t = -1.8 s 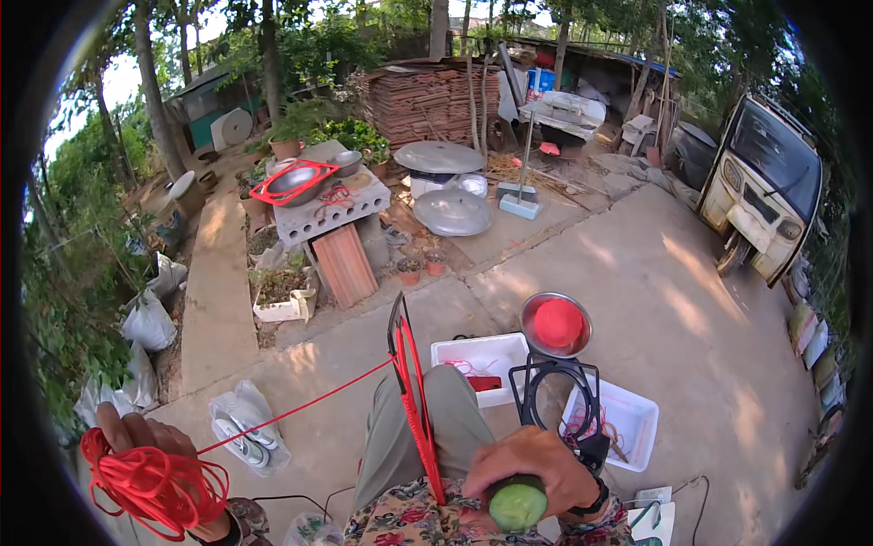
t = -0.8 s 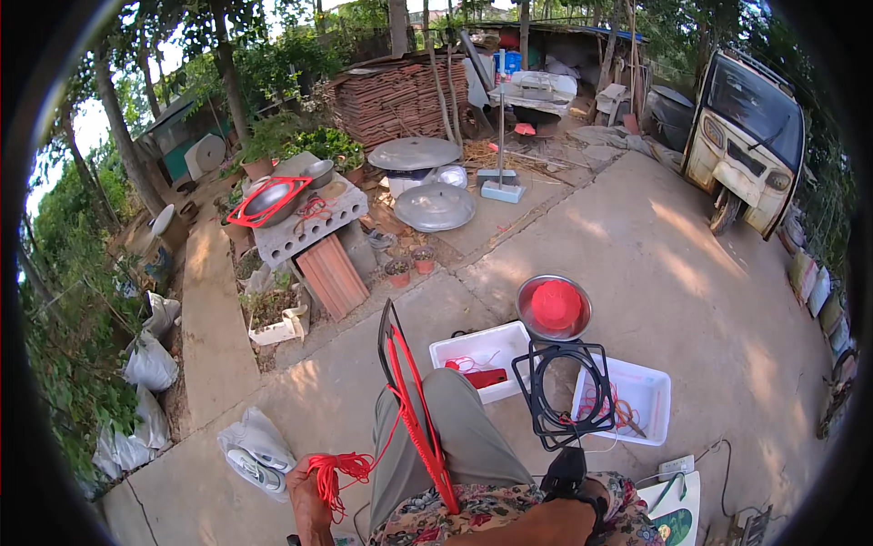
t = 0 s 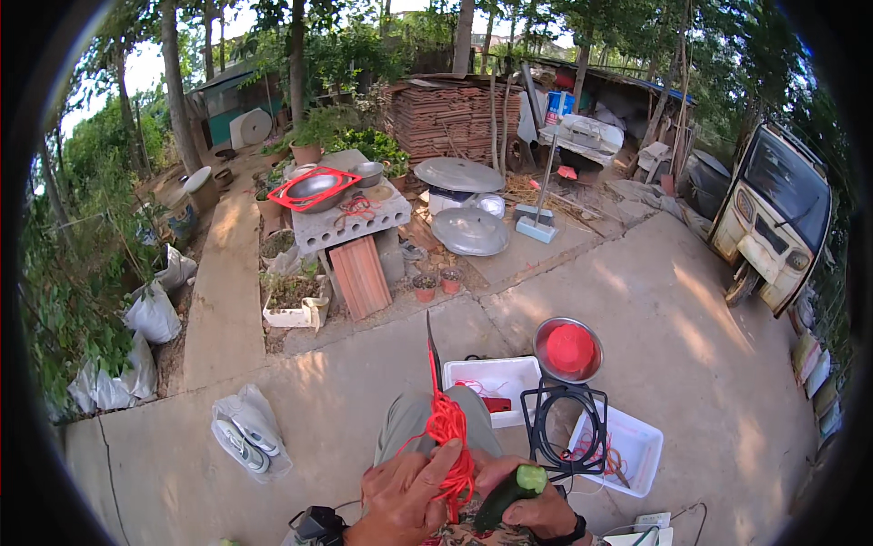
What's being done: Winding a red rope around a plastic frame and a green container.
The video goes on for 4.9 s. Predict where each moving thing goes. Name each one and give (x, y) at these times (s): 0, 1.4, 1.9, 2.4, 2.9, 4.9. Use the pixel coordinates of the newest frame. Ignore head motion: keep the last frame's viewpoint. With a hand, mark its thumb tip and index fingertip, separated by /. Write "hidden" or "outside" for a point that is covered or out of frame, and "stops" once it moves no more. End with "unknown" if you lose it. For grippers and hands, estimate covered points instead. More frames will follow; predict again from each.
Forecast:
bundle of red rope: (449, 444) (558, 410) (563, 430) (578, 437) (589, 442) (567, 367)
black plastic frame partly wrapped in red rope: (435, 375) (486, 414) (490, 412) (493, 415) (505, 417) (484, 416)
partly eaten green cucumber: (513, 493) (579, 441) (597, 472) (611, 467) (618, 471) (600, 386)
left hand: (460, 483)/(453, 451) (527, 424)/(532, 412) (529, 416)/(537, 408) (525, 423)/(539, 423) (541, 427)/(554, 420) (451, 368)/(455, 380)
right hand: (500, 514)/(482, 489) (543, 436)/(561, 427) (553, 472)/(576, 460) (576, 470)/(596, 459) (589, 471)/(610, 460) (574, 387)/(584, 378)

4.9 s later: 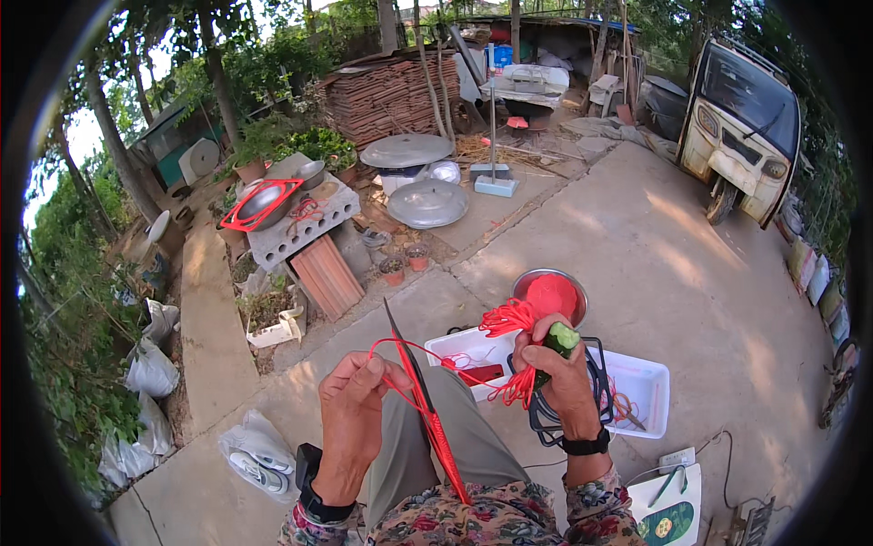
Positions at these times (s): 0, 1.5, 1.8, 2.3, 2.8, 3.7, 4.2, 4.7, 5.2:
bundle of red rope: (513, 332) (394, 390) (384, 391) (619, 419) (624, 419) (607, 430) (648, 451) (669, 434) (672, 426)
black plastic frame partly wrapped in red rope: (424, 403) (405, 407) (402, 413) (411, 409) (415, 404) (426, 409) (431, 404) stops
partly eaten green cucumber: (555, 345) (484, 392) (439, 416) (561, 411) (661, 392) (652, 401) (682, 431) (700, 421) (708, 413)
left hand: (376, 360)/(386, 372) (373, 391)/(365, 388) (377, 403)/(368, 399) (409, 361)/(402, 355) (435, 364)/(436, 355) (407, 366)/(406, 357) (436, 385)/(445, 373) (449, 404)/(465, 398) (456, 416)/(465, 411)
right hand: (526, 352)/(537, 340) (443, 404)/(453, 388) (422, 422)/(422, 406) (632, 396)/(628, 377) (647, 405)/(642, 368) (636, 423)/(637, 401) (663, 448)/(671, 433) (686, 430)/(689, 398) (690, 423)/(700, 406)

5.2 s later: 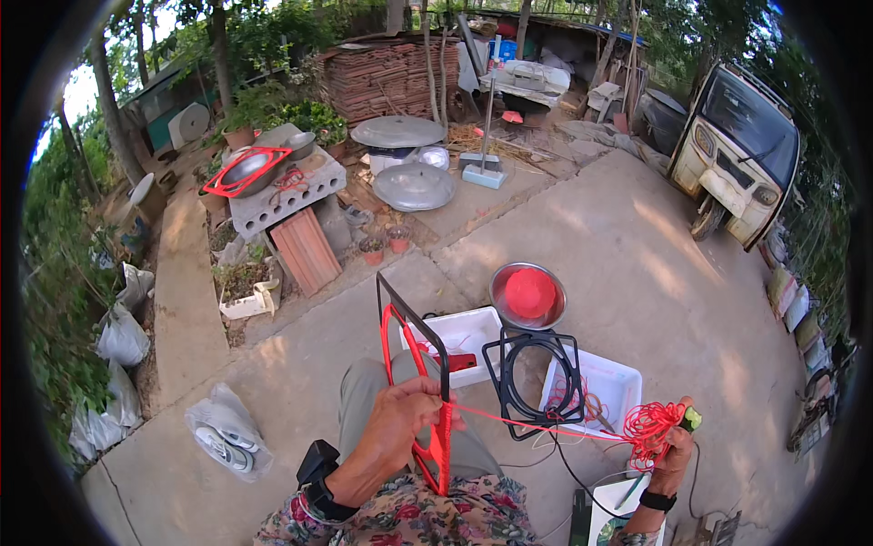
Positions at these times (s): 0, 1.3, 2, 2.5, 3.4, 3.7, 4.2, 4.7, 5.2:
bundle of red rope: (652, 429) (425, 333) (404, 349) (363, 368) (417, 320) (403, 317) (471, 350) (674, 513) outside
black plastic frame partly wrapped in red rope: (415, 382) (397, 385) (397, 386) (375, 393) (402, 388) (409, 384) (408, 384) (409, 386) (416, 387)
partly eaten green cucumber: (689, 419) (461, 329) (448, 327) (417, 371) (473, 367) (473, 370) (534, 353) (700, 447) (606, 529)
left hand: (439, 401)/(448, 396) (383, 367)/(386, 359) (397, 368)/(398, 370) (357, 383)/(327, 349) (397, 345)/(390, 333) (419, 363)/(419, 355) (420, 370)/(424, 350) (450, 403)/(443, 378) (462, 386)/(449, 365)
right hand: (671, 428)/(681, 412) (450, 342)/(462, 323) (426, 350)/(434, 334) (421, 385)/(405, 354) (438, 375)/(449, 363) (441, 369)/(451, 357) (503, 359)/(514, 344) (690, 473)/(678, 458) outside

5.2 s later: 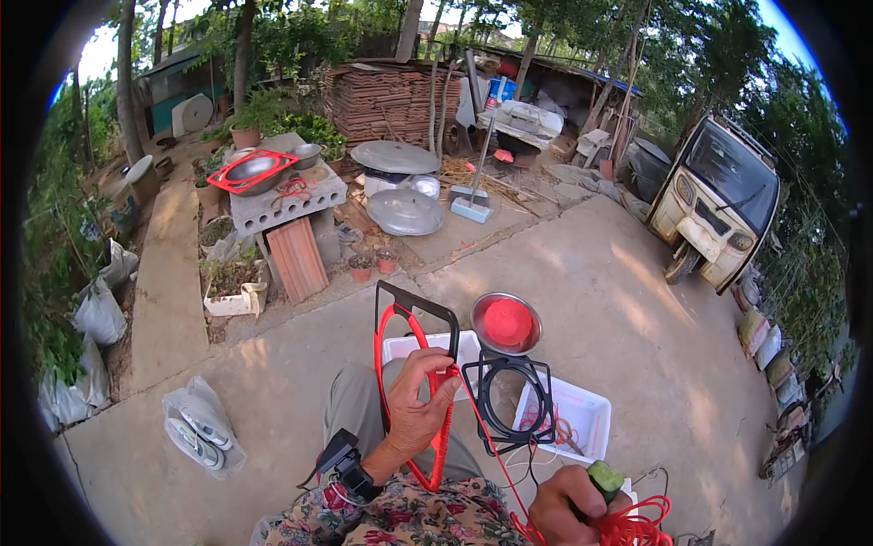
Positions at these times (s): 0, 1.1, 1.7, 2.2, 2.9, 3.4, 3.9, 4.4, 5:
bundle of red rope: (632, 526) (456, 306) (415, 365) (403, 365) (389, 360) (396, 364) (476, 363) (588, 388) (621, 412)
black plastic frame partly wrapped in red rope: (416, 382) (399, 385) (399, 385) (399, 385) (402, 386) (396, 384) (395, 381) (405, 377) (408, 378)
partly eaten green cucumber: (600, 483) (507, 312) (426, 327) (470, 335) (425, 373) (450, 373) (544, 371) (633, 368) (669, 395)
left hand: (459, 382)/(450, 361) (375, 340)/(383, 337) (388, 348)/(390, 337) (374, 358)/(378, 351) (386, 355)/(387, 351) (380, 344)/(390, 344) (386, 342)/(396, 349) (414, 361)/(424, 356) (429, 366)/(445, 365)
right hand: (632, 507)/(605, 509) (472, 323)/(486, 306) (407, 348)/(407, 324) (431, 354)/(440, 342) (412, 379)/(415, 349) (417, 379)/(423, 358) (505, 385)/(525, 363) (622, 377)/(622, 361) (644, 412)/(657, 394)

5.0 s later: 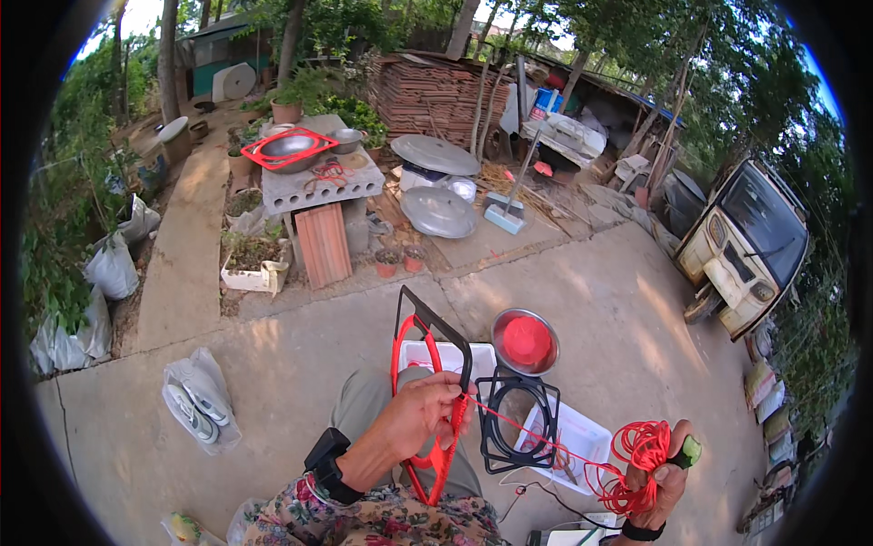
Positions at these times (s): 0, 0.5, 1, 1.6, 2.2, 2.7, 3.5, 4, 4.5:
bundle of red rope: (637, 461) (632, 484) (635, 490) (432, 437) (344, 428) (359, 459) (352, 451) (359, 480) (343, 481)
black plastic frame partly wrapped in red rope: (431, 396) (436, 396) (430, 397) (406, 387) stops
partly eaten green cucumber: (685, 452) (684, 478) (688, 481) (472, 481) (442, 481) hidden hidden (473, 495) (581, 453)
left hand: (456, 389)/(472, 389) (462, 400)/(475, 398) (455, 408)/(467, 405) (427, 460)/(436, 452) (349, 436)/(360, 438) (366, 452)/(375, 455) (365, 440)/(373, 446) (356, 469)/(363, 476) (327, 459)/(337, 463)
right hand: (659, 466)/(673, 449) (650, 494)/(670, 473) (659, 496)/(676, 473) (442, 484)/(457, 460) (421, 534)/(401, 479) unknown

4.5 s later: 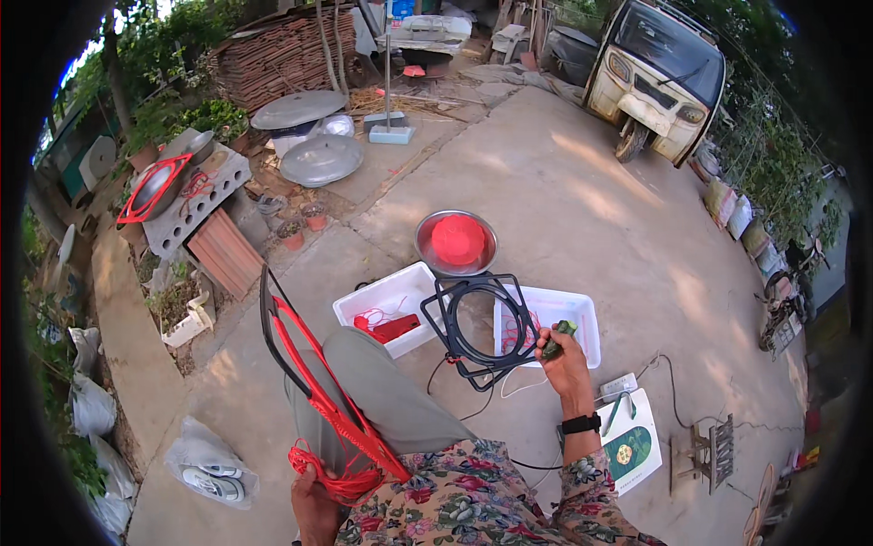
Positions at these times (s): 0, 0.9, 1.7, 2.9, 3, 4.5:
bundle of red rope: (334, 478) (287, 447) hidden (422, 236) (456, 234) (622, 322)
black plastic frame partly wrapped in red rope: (325, 382) (325, 382) (325, 382) (325, 382) (325, 382) (355, 353)
partly eaten green cucumber: (557, 340) (520, 352) hidden hidden hidden hidden
left hand: (308, 465)/(319, 463) (279, 445)/(283, 437) (269, 447)/(266, 435) (203, 421)/(184, 370) (208, 421)/(198, 381) (389, 350)/(405, 345)
right hand: (555, 333)/(554, 328) (513, 351)/(516, 356) (479, 360)/(479, 357) (472, 174)/(428, 184) (519, 155)/(478, 163) (636, 309)/(611, 314)

